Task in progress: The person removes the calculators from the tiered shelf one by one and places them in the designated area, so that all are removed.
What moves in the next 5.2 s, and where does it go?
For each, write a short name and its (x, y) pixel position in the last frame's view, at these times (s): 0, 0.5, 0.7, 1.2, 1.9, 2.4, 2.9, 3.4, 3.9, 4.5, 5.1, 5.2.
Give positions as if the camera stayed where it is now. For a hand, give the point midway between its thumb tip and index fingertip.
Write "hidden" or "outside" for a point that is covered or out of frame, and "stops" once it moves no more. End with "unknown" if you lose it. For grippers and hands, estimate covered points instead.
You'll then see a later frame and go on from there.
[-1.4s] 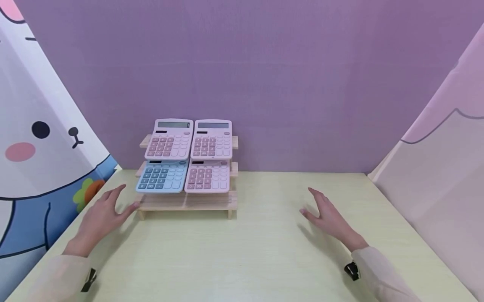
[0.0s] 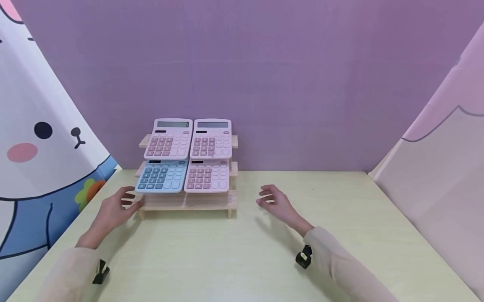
right hand: (258, 196) (245, 198) (241, 200) (234, 200) stops

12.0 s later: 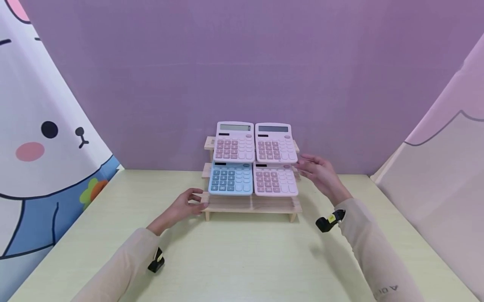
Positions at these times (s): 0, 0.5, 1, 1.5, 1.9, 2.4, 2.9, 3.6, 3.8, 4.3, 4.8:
pink calculator: (275, 143) (275, 143) (276, 143) (275, 143) (276, 143) (277, 143) (280, 141) (289, 143) (294, 144) (308, 145) (320, 148)
right hand: (300, 160) (295, 158) (294, 157) (294, 157) (293, 157) (295, 157) (298, 155) (308, 157) (312, 158) (327, 160) (339, 163)

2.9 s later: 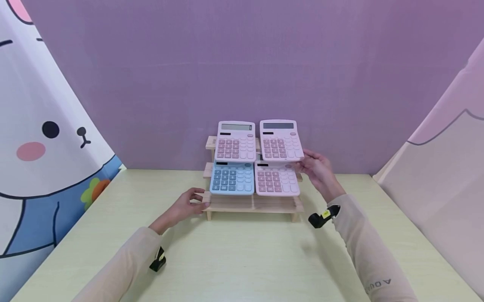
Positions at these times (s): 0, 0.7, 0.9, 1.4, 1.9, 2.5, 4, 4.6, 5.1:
pink calculator: (281, 140) (290, 142) (296, 143) (311, 145) (322, 147) (326, 156) (320, 183) stops
right hand: (300, 155) (310, 157) (315, 158) (330, 160) (342, 162) (346, 171) (338, 195) stops

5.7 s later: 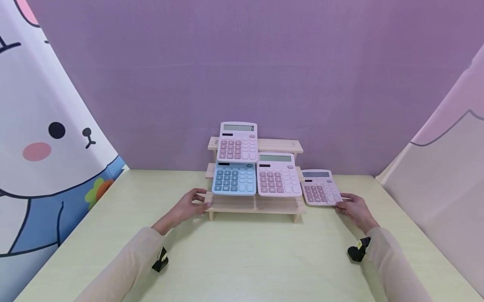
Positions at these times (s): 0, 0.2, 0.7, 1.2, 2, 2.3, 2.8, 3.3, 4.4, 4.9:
right hand: (337, 200) (337, 200) (337, 200) (337, 200) (338, 200) (337, 200) (338, 200) (341, 193) (319, 176) (306, 169)

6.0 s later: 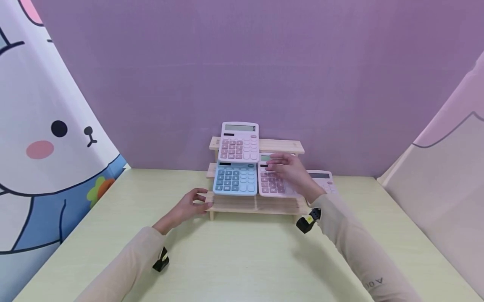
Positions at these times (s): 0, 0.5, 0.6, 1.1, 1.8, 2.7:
right hand: (269, 161) (259, 158) (258, 158) (256, 157) stops

